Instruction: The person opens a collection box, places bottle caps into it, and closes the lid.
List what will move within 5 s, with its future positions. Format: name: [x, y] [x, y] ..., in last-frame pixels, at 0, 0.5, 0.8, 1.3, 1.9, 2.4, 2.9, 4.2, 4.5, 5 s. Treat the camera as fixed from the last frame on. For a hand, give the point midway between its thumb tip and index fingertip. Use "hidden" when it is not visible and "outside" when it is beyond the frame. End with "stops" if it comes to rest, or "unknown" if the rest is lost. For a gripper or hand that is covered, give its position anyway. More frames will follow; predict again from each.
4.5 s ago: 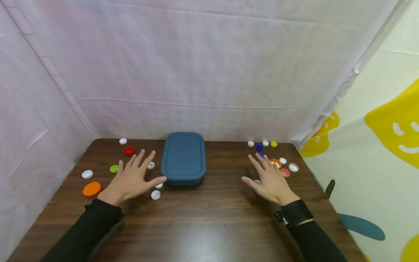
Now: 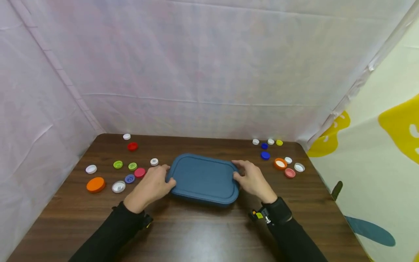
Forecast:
blue plastic lid: [203, 178] [205, 178] [204, 178] [204, 178] [204, 178] [204, 178] [204, 175] [210, 155] [219, 145] [224, 143]
left hand: [170, 173] [173, 171] [173, 171] [173, 170] [180, 170] [182, 178] [181, 178] [178, 173] stops
right hand: [231, 168] [230, 163] [230, 164] [218, 185] [214, 199] [213, 198] [213, 192] [230, 162] [237, 150] [237, 135]

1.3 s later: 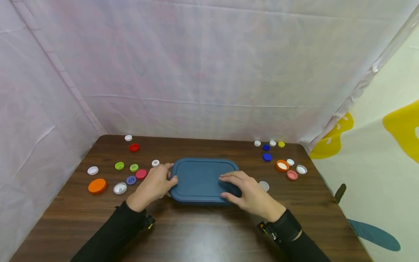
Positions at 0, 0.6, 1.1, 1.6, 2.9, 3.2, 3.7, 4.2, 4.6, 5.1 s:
blue plastic lid: [205, 180] [205, 180] [205, 180] [205, 177] [211, 157] [221, 146] [225, 145] [222, 148] [221, 151] [220, 154]
left hand: [174, 172] [181, 171] [183, 180] [182, 180] [179, 175] stops
right hand: [219, 187] [215, 201] [214, 200] [214, 194] [232, 163] [239, 152] [238, 137] [231, 133] [230, 139] [232, 138]

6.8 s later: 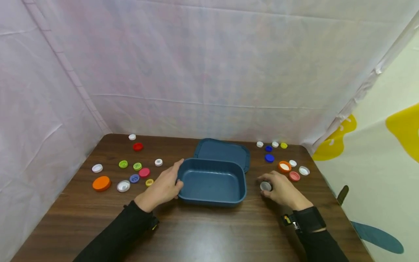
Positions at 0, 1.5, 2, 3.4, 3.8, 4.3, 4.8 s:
translucent grey bottle cap: [266, 186] [233, 177] [223, 193] stops
right hand: [257, 186] [227, 179] [217, 191] [255, 153] [260, 156] [261, 158] [258, 160]

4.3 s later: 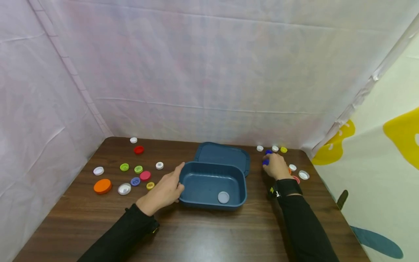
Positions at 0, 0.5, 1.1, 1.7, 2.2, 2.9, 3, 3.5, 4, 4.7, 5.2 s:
larger blue bottle cap: [266, 162] [264, 164] [250, 162] [229, 178] [225, 185] stops
right hand: [261, 162] [258, 163] [244, 162] [223, 180] [223, 185] [226, 175] [228, 171] [245, 153] [253, 148] [254, 152] [253, 155]

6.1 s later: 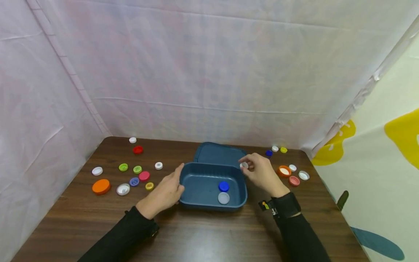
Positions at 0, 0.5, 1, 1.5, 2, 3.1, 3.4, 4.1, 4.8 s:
small white bottle cap: [244, 166] [237, 180] [233, 189] stops
small dark blue bottle cap: [269, 154] [269, 154] [269, 154] [269, 154] [269, 154] [269, 154] [267, 153] [266, 158] [251, 159]
right hand: [239, 166] [230, 183] [230, 186] [230, 181] [233, 172] [263, 152] [263, 153] [261, 158] [246, 159]

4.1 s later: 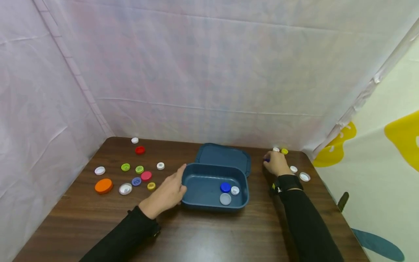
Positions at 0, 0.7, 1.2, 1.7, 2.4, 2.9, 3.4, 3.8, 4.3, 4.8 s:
small dark blue bottle cap: [267, 159] [252, 160] [237, 179] [236, 199] stops
right hand: [262, 160] [247, 160] [231, 182] [228, 192] [229, 188] [231, 181] [242, 170] [257, 164] [269, 164] [272, 167]

